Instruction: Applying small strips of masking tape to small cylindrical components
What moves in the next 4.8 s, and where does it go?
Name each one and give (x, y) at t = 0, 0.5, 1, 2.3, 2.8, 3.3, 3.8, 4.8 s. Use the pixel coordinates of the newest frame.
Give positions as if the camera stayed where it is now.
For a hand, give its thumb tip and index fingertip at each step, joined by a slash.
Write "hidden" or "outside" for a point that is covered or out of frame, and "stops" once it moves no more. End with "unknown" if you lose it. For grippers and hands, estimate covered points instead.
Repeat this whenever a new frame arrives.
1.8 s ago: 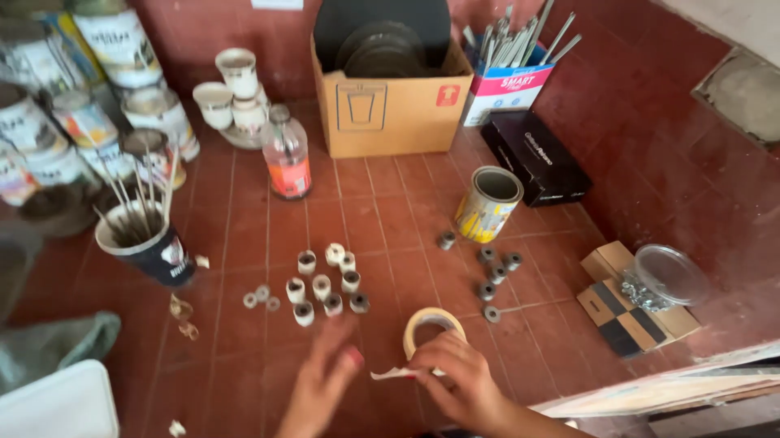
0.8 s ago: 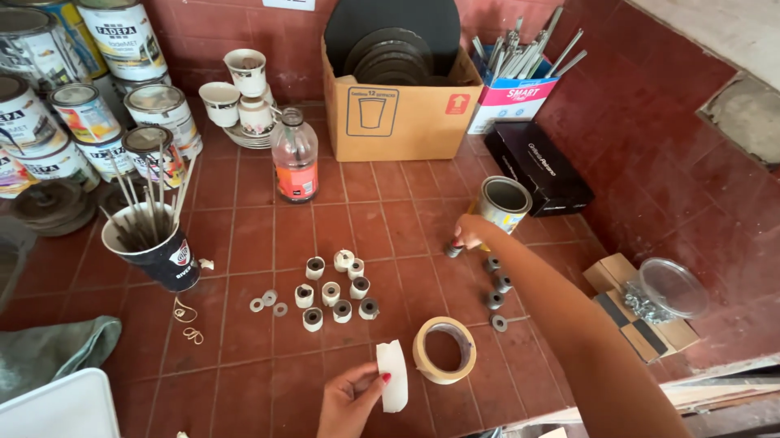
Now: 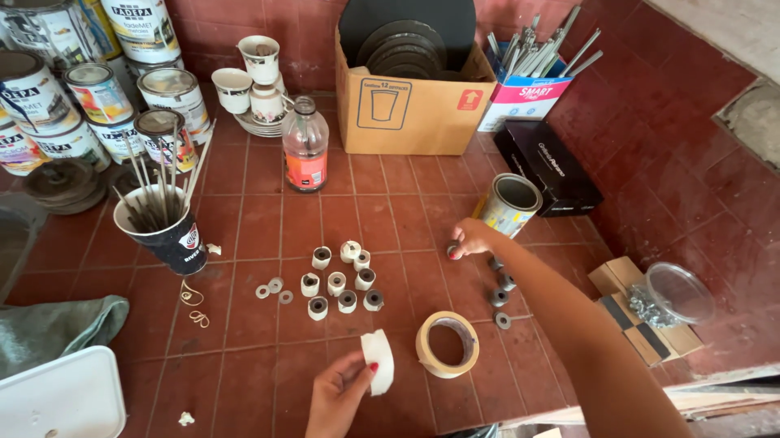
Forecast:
strip of masking tape: (378, 361) (324, 344) (343, 348) (369, 340) (377, 349) (384, 364) (390, 379) (378, 349)
stack of metal washers: (453, 251) (421, 294) (383, 353) (393, 362) (395, 359) (390, 371) (389, 380) (381, 355)
left hand: (374, 368)/(370, 352) (320, 355)/(317, 320) (332, 356)/(364, 337) (374, 357)/(383, 330) (396, 367)/(393, 334) (395, 369)/(401, 358) (398, 381)/(406, 368) (389, 358)/(387, 340)
right hand: (452, 259)/(454, 246) (416, 308)/(418, 285) (380, 365)/(376, 344) (387, 368)/(396, 347) (398, 368)/(401, 344) (415, 382)/(412, 342) (394, 402)/(380, 370) (387, 372)/(376, 340)

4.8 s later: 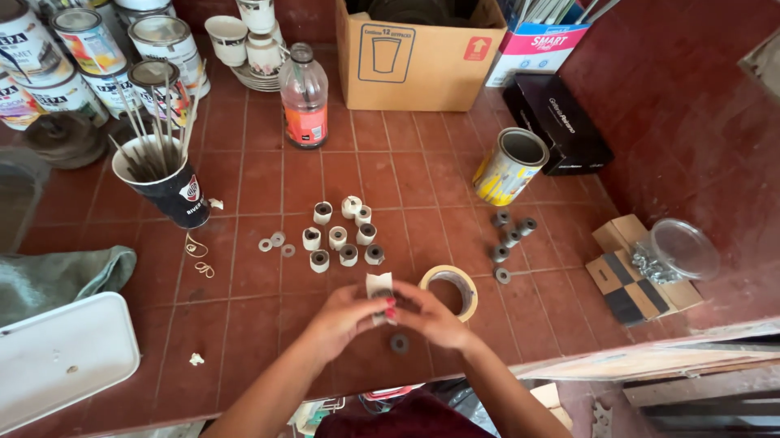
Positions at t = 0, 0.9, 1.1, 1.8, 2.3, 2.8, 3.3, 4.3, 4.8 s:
strip of masking tape: (380, 296) (366, 289) (364, 289) (381, 297) (375, 296) (383, 316) (381, 330) (387, 331) (388, 329)
stack of metal washers: (383, 301) (367, 296) (365, 297) (383, 306) (382, 308) (388, 318) (378, 330) (378, 329) hidden
single metal washer: (399, 344) (406, 342) (405, 334) (393, 304) hidden hidden hidden hidden hidden
left hand: (391, 304)/(389, 289) (375, 295)/(383, 287) (373, 294)/(381, 287) (386, 304)/(394, 298) (385, 300)/(388, 292) (373, 310)/(380, 308) (362, 330)/(360, 313) (360, 352)/(370, 314) (371, 354)/(380, 317)
right hand: (389, 317)/(378, 288) (406, 355)/(401, 341) (405, 342)/(396, 327) (392, 316)/(396, 294) (382, 329)/(391, 291) (383, 326)/(386, 308) (378, 339)/(380, 305) (375, 340)/(385, 287) (377, 337)/(386, 285)

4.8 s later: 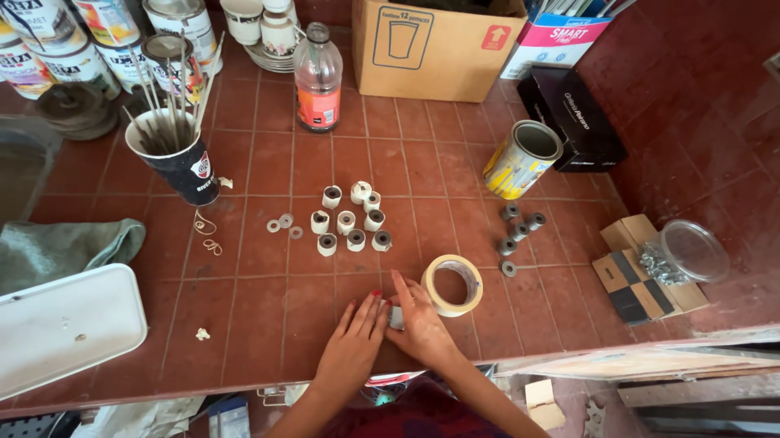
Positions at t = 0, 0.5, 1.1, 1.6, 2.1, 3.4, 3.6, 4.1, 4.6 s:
strip of masking tape: (395, 316) (397, 318) (395, 320) (383, 312) (403, 310) (442, 317) (444, 322) (424, 311) (380, 295)
stack of metal washers: hidden hidden hidden (385, 315) (405, 306) (447, 313) (449, 317) (428, 308) (384, 296)
left hand: (376, 339)/(387, 304) (394, 343)/(387, 303) (400, 344)/(389, 307) (389, 322)/(363, 290) (407, 322)/(369, 279) (441, 330)/(413, 286) (442, 332)/(425, 286) (423, 318)/(424, 287) (383, 306)/(377, 270)
right hand: (383, 323)/(396, 272) (416, 322)/(416, 325) (394, 319)/(398, 328) (397, 302)/(391, 325) (410, 312)/(400, 294) (453, 324)/(433, 300) (458, 326)/(437, 311) (434, 311)/(418, 277) (390, 295)/(372, 279)

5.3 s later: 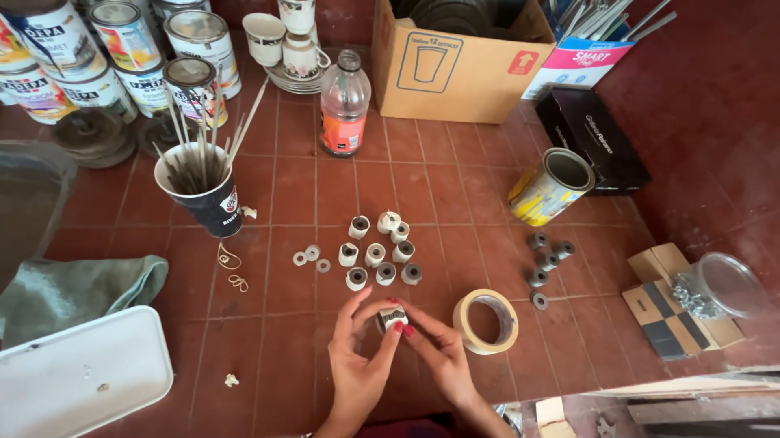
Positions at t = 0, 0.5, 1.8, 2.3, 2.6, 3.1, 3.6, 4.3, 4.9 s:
masking tape roll: (485, 321) (485, 321) (485, 321) (485, 321) (479, 321) (495, 333) (497, 308) (496, 321) (478, 313)
strip of masking tape: (392, 320) (396, 321) (321, 290) stops
stack of metal washers: (392, 319) (395, 321) (322, 287) stops
strip of masking tape: hidden hidden hidden hidden hidden hidden (472, 320) (476, 316) (457, 342)
left hand: (398, 328)/(370, 288) (387, 319)/(379, 293) (332, 293)/(317, 277) (336, 302)/(299, 272) (406, 336)/(400, 314) (469, 344)/(472, 336) (456, 314)/(459, 313) (473, 318)/(457, 318) (467, 315)/(472, 315)
right hand: (407, 331)/(399, 303) (402, 327)/(402, 311) (436, 340)/(429, 324) (496, 335)/(498, 318) (471, 362)/(474, 332) (480, 366)/(491, 360) (492, 336)/(498, 296) (490, 317)/(494, 317) (471, 314)/(463, 281)

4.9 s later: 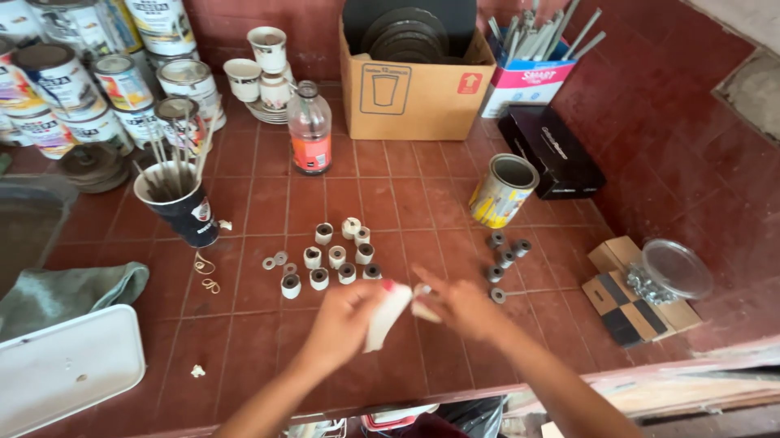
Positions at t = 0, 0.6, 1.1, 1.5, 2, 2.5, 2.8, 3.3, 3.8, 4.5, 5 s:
masking tape roll: (427, 303) (381, 312) stops
strip of masking tape: (385, 316) (387, 332) (415, 295) (413, 319) (411, 322) (406, 324) (392, 318) (395, 305) (447, 322) (454, 329) (450, 329)
stack of metal washers: (494, 273) (494, 273) (494, 273) (494, 273) (494, 273) (492, 271) (489, 278) (412, 321) (459, 326) stops
left hand: (391, 290)/(401, 293) (391, 387)/(410, 344) (386, 342)/(387, 316) (403, 318)/(402, 307) (400, 322)/(401, 314) (397, 323)/(400, 316) (381, 318)/(383, 310) (388, 317)/(400, 312) (435, 332)/(439, 327) (436, 336)/(440, 315) (459, 340)/(448, 317)
right hand: (419, 303)/(410, 273) (404, 309)/(394, 318) (426, 299)/(422, 300) (426, 317)/(423, 317) (491, 263)/(500, 267) (485, 272)/(505, 275) (481, 282)/(497, 277) (409, 331)/(424, 313) (452, 336)/(463, 318) (456, 340)/(460, 323) (458, 340)/(460, 316)

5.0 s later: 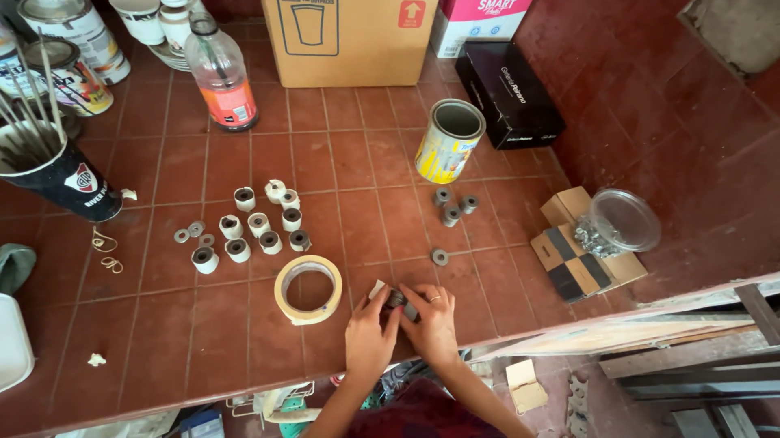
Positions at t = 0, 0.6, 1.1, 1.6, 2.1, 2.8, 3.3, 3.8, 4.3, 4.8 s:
strip of masking tape: (390, 298) (409, 306) (410, 308) (404, 311) (408, 307) (404, 308) (404, 309) (396, 301) (393, 292) (394, 287)
stack of metal washers: (397, 301) (397, 299) (396, 298) (397, 298) (393, 298) (391, 296) (388, 297) (382, 294) (375, 291) (374, 285)
left hand: (398, 309)/(388, 286) (407, 299)/(385, 280) (392, 316)/(400, 282) (388, 306)/(404, 290) (388, 305)/(401, 292) (387, 306)/(399, 291) (384, 305)/(394, 294) (380, 305)/(397, 258) (381, 306)/(392, 257) (380, 299)/(387, 260)
right hand: (398, 308)/(400, 284) (404, 312)/(403, 289) (396, 311)/(405, 291) (411, 308)/(412, 297) (417, 294)/(423, 285) (407, 303)/(408, 309) (402, 296)/(404, 303) (392, 302)/(393, 295) (388, 296)/(393, 279) (397, 290)/(401, 278)

